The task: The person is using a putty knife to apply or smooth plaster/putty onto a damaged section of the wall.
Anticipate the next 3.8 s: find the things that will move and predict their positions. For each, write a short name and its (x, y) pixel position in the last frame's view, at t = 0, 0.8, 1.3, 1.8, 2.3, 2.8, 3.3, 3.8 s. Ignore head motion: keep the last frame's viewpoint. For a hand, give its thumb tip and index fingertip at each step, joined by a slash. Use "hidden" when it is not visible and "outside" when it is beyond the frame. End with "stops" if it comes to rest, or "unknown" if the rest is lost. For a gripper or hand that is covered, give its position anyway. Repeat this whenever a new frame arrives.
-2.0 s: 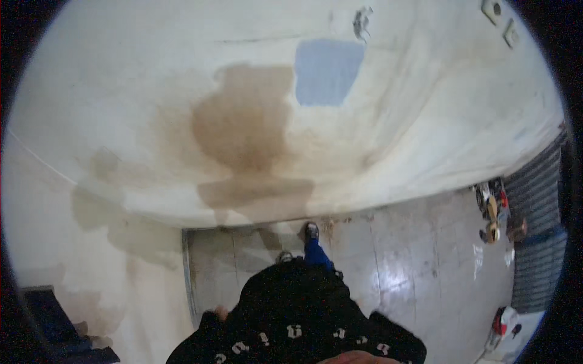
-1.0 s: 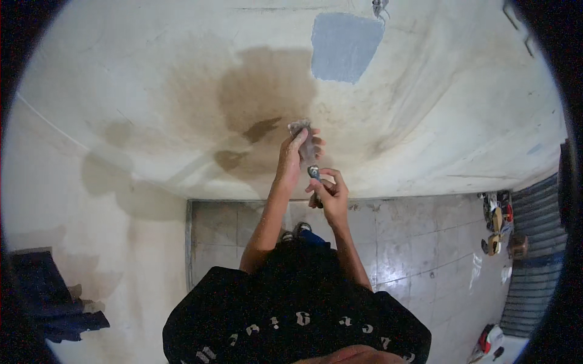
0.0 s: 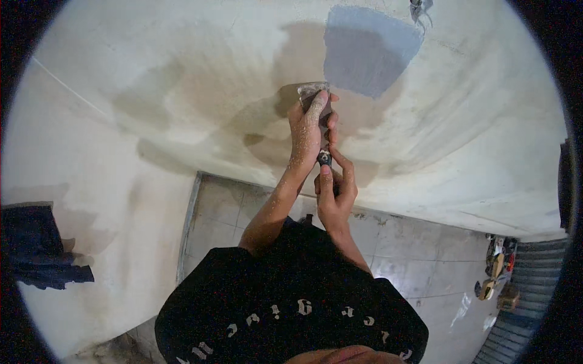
metal putty knife with black handle: (323, 144) (322, 144) (324, 145) (320, 144) (322, 135) (317, 138) (317, 136) (318, 132)
right hand: (325, 165)/(330, 146) (324, 165)/(329, 148) (325, 166)/(333, 149) (319, 165)/(328, 148) (321, 158)/(331, 140) (316, 159)/(327, 143) (316, 154)/(327, 138) (317, 153)/(329, 138)

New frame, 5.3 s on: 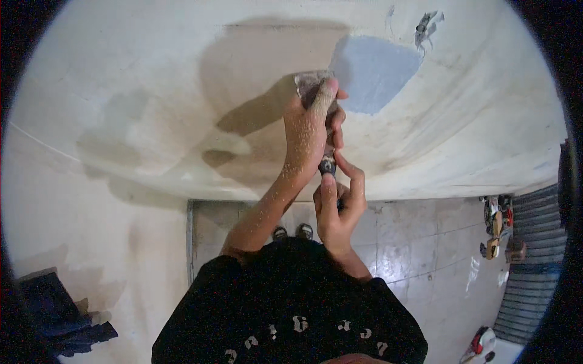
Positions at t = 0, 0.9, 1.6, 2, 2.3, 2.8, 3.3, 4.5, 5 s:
metal putty knife with black handle: (327, 147) (327, 144) (333, 127) (335, 131) (331, 138) (335, 128) (340, 117) hidden (355, 157)
left hand: (332, 85)/(338, 104) (337, 70)/(345, 90) (346, 54)/(353, 74) (350, 59)/(355, 77) (343, 65)/(350, 83) (347, 58)/(354, 79) (353, 46)/(359, 70) (218, 278)/(217, 276) (247, 242)/(246, 239)
right hand: (325, 179)/(332, 159) (329, 168)/(336, 147) (332, 160)/(339, 139) (330, 162)/(340, 139) (328, 165)/(337, 144) (332, 162)/(341, 140) (338, 153)/(346, 130) (329, 292)/(333, 294) (340, 176)/(335, 181)

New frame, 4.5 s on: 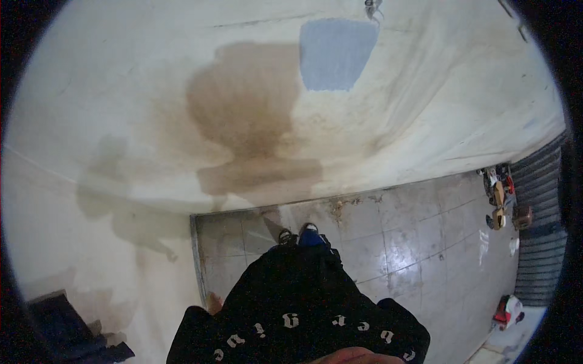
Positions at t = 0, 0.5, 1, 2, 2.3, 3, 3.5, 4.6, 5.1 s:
metal putty knife with black handle: hidden (337, 132) (375, 287) (329, 214) (341, 154) (339, 142) stops
left hand: (228, 284)/(226, 283) (251, 243)/(250, 240) (281, 308)/(282, 310) (284, 266)/(286, 261) (258, 219)/(264, 211) (338, 95)/(346, 96) (345, 94)/(355, 102) stops
right hand: (341, 283)/(345, 284) (327, 151)/(324, 158) (365, 289)/(366, 291) (331, 221)/(333, 217) (346, 169)/(341, 165) (348, 156)/(346, 142) (348, 158)/(345, 144) (350, 157)/(348, 142) (338, 164)/(345, 143)

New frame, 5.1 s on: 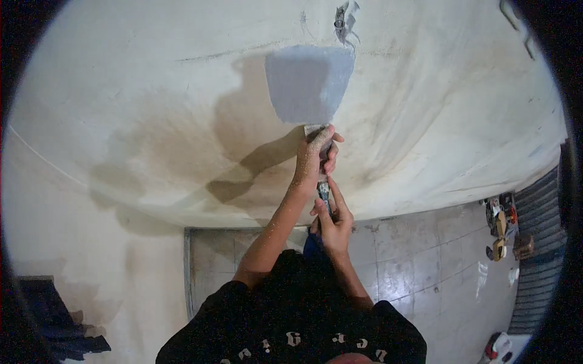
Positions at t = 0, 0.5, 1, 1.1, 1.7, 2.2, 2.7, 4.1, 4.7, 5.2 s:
metal putty knife with black handle: (322, 177) (324, 176) (324, 178) (325, 177) (323, 177) (326, 180) (324, 176) (336, 161) (351, 141) (342, 130)
left hand: (331, 123)/(340, 137) (333, 126)/(343, 136) (332, 126)/(341, 137) (333, 125)/(341, 138) (332, 126)/(340, 140) (332, 126)/(340, 139) (335, 123)/(341, 138) (346, 102)/(351, 118) (356, 77)/(363, 93) (338, 68)/(354, 83)
right hand: (319, 198)/(329, 176) (321, 195)/(330, 174) (323, 194)/(331, 176) (323, 195)/(329, 178) (322, 192)/(328, 175) (325, 196)/(331, 178) (322, 191)/(330, 173) (334, 180)/(342, 161) (350, 160)/(357, 140) (341, 152)/(349, 132)

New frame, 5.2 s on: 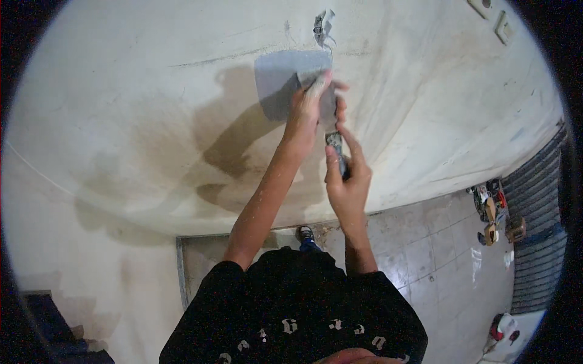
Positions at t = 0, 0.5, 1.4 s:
metal putty knife with black handle: (331, 127) (317, 205) (307, 252)
left hand: (326, 70)/(341, 84) (231, 280)/(233, 278) (264, 292)/(260, 295)
right hand: (331, 148)/(337, 130) (347, 275)/(348, 275) (307, 255)/(310, 258)

